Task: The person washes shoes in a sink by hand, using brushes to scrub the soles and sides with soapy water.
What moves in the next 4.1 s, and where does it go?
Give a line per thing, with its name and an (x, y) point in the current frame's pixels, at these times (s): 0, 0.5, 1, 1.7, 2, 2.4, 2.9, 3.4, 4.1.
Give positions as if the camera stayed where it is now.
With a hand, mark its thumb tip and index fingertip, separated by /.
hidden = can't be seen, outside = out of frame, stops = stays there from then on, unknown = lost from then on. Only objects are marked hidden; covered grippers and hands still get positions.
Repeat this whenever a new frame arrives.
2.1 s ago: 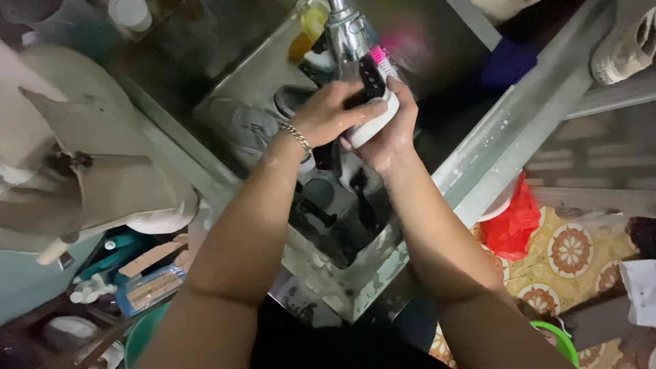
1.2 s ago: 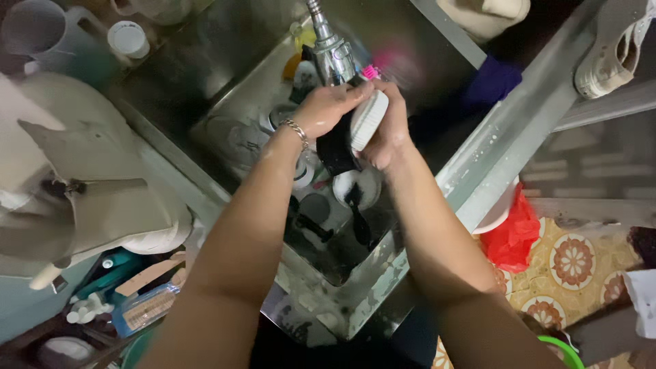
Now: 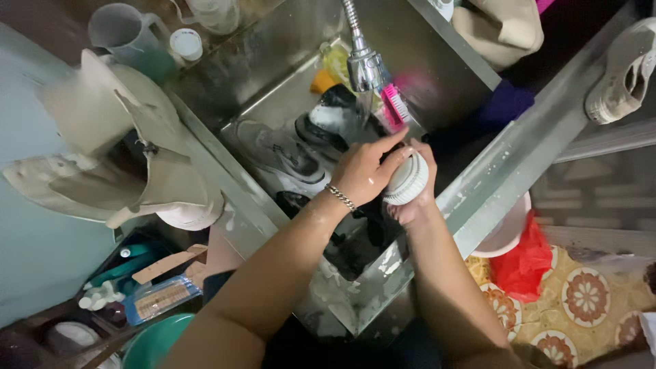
black high-top sneaker with white sole: (395, 184) (398, 117) (368, 155) (377, 157) (377, 156) (382, 151) (361, 133) (346, 120) (345, 141)
left hand: (405, 153)/(408, 129) (362, 115)/(353, 137) (349, 117)/(349, 104) (347, 129)/(358, 88) (343, 103)/(349, 97) (325, 109)/(348, 92) (325, 95)/(314, 83) (325, 85)/(330, 79) (337, 110)/(341, 123)
right hand: (412, 135)/(402, 147) (377, 145)/(429, 98) (406, 145)/(372, 157) (405, 154)/(373, 156) (412, 153)/(370, 163) (422, 145)/(375, 156) (367, 154)/(401, 114) (359, 137)/(361, 112) outside

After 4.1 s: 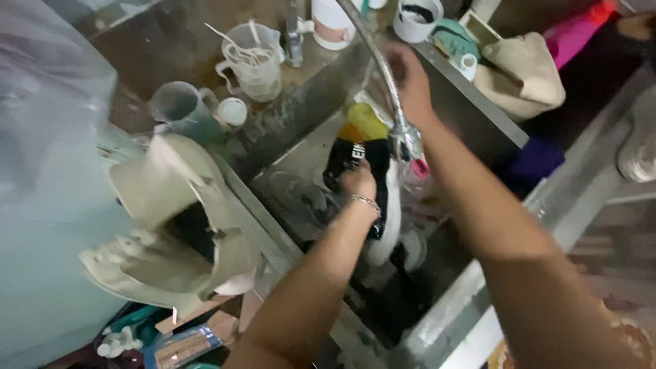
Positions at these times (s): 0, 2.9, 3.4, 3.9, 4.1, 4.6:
black high-top sneaker with white sole: (371, 190) (374, 178) (378, 187) (397, 187) (405, 193) (379, 204)
left hand: (364, 160)/(367, 173) (372, 161)/(377, 166) (374, 161)/(381, 164) (390, 156)/(392, 170) (399, 162)/(398, 169) (380, 156)/(356, 169)

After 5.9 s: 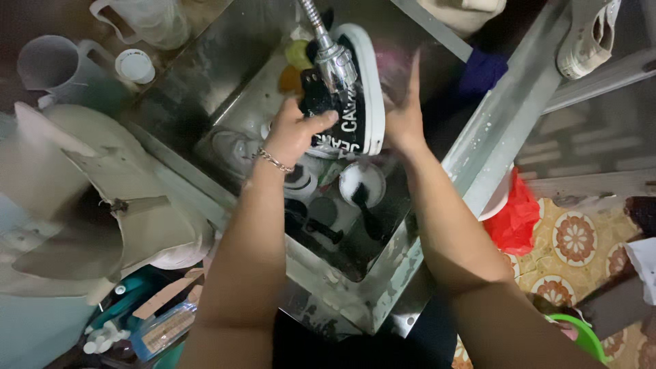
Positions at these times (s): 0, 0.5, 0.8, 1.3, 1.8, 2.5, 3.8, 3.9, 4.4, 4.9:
black high-top sneaker with white sole: (348, 103) (354, 126) (358, 133) (357, 133) (402, 95) (401, 98) (331, 122) (331, 119) (366, 120) (326, 125)
left hand: (338, 114)/(336, 105) (333, 148)/(336, 144) (334, 127)/(291, 74) (335, 163)/(342, 155) (334, 98)/(331, 102) (315, 87)/(313, 94) (285, 150)/(280, 155) (294, 152)/(282, 155) (322, 134)/(315, 127) (341, 123)/(344, 103)
right hand: (366, 91)/(419, 48) (385, 77)/(348, 96) (386, 90)/(353, 109) (377, 82)/(341, 102) (445, 84)/(440, 104) (444, 98)/(432, 105) (339, 129)/(347, 110) (346, 117)/(355, 99) (393, 111)/(412, 106) (378, 199)/(392, 124)

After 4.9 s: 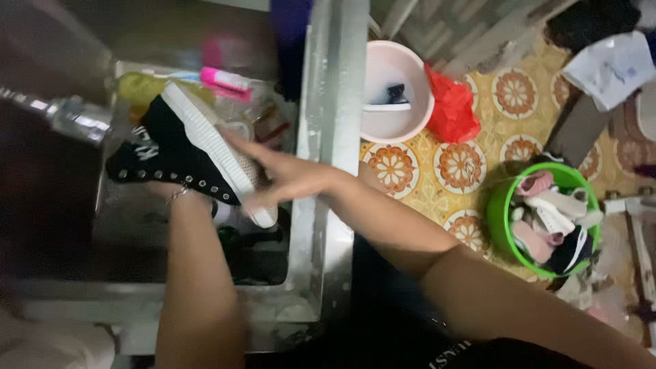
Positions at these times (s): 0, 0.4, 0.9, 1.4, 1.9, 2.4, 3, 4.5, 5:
black high-top sneaker with white sole: (193, 154) (367, 85) (436, 129) (403, 99) (397, 116) stops
grey sneaker with grid-pattern sole: (216, 156) (216, 156) (216, 156) (216, 156) (216, 156) (238, 151) (225, 164) (231, 143) (255, 147)
red scrub brush: hidden hidden (282, 134) (282, 134) (282, 134) (282, 134) hidden hidden (277, 156)
left hand: (193, 149)/(186, 128) (154, 151)/(153, 155) (198, 157)/(203, 159) (70, 123)/(57, 111) (140, 140)/(135, 130) (190, 170)/(192, 173) (165, 170)/(174, 168) (174, 212)/(189, 200) (207, 216)/(226, 202)
right hand: (247, 209)/(225, 130) (401, 174)/(401, 131) (452, 123)/(450, 131) (405, 113)/(401, 107) (418, 115)/(424, 108) (267, 112)/(268, 101) (256, 139)/(267, 133) (268, 189)/(269, 181) (267, 176)/(274, 166)

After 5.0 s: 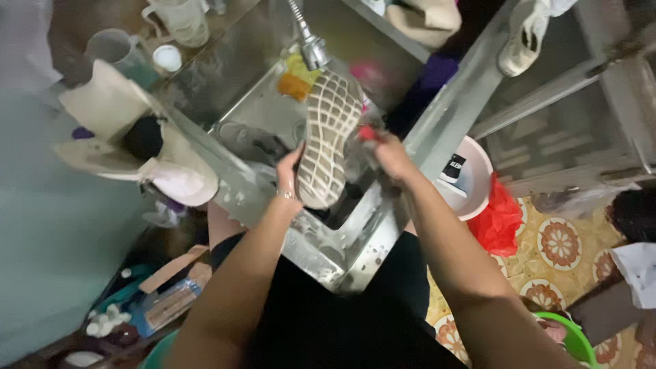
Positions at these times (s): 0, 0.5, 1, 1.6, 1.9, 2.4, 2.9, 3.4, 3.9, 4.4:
grey sneaker with grid-pattern sole: (328, 138) (346, 158) (348, 187) (352, 201) (349, 201) (360, 182) (361, 185) (356, 186) (353, 180) (348, 178)
red scrub brush: (367, 137) (388, 143) (375, 157) (370, 153) (366, 169) (398, 128) (389, 148) (362, 204) (392, 147) (388, 155)
left hand: (309, 142)/(322, 143) (308, 169)/(288, 145) (344, 111)/(366, 103) (344, 111)/(352, 121) (369, 116)/(368, 121) (354, 106)/(351, 115) (364, 128)/(359, 139) (341, 112)/(337, 131) (333, 109)/(346, 118) (329, 110)/(331, 126)
right hand: (358, 143)/(360, 143) (357, 158)/(365, 145) (374, 136)/(364, 138) (383, 107)/(394, 129) (385, 105)/(395, 134) (410, 92)/(417, 122) (396, 111)/(409, 139) (399, 143)/(400, 167) (403, 122)/(408, 149) (405, 131)/(407, 158)

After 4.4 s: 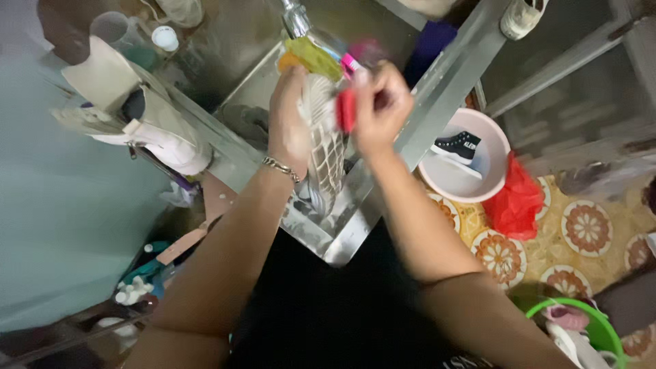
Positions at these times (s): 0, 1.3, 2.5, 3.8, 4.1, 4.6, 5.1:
grey sneaker with grid-pattern sole: (323, 141) (324, 142) (327, 141) (327, 132) (334, 130) (332, 156) (346, 144)
red scrub brush: (347, 109) (352, 111) (339, 132) (323, 180) (327, 181) (329, 143) (365, 97)
left hand: (304, 75)/(306, 91) (315, 69)/(303, 99) (316, 79)/(327, 78) (312, 71)/(327, 76) (322, 76)/(343, 87) (304, 64)/(351, 82) (337, 83)/(345, 105)
right hand: (364, 85)/(372, 115) (363, 90)/(371, 118) (364, 105)/(368, 131) (347, 132)/(349, 156) (352, 131)/(354, 156) (360, 97)/(362, 119) (359, 72)/(377, 94)

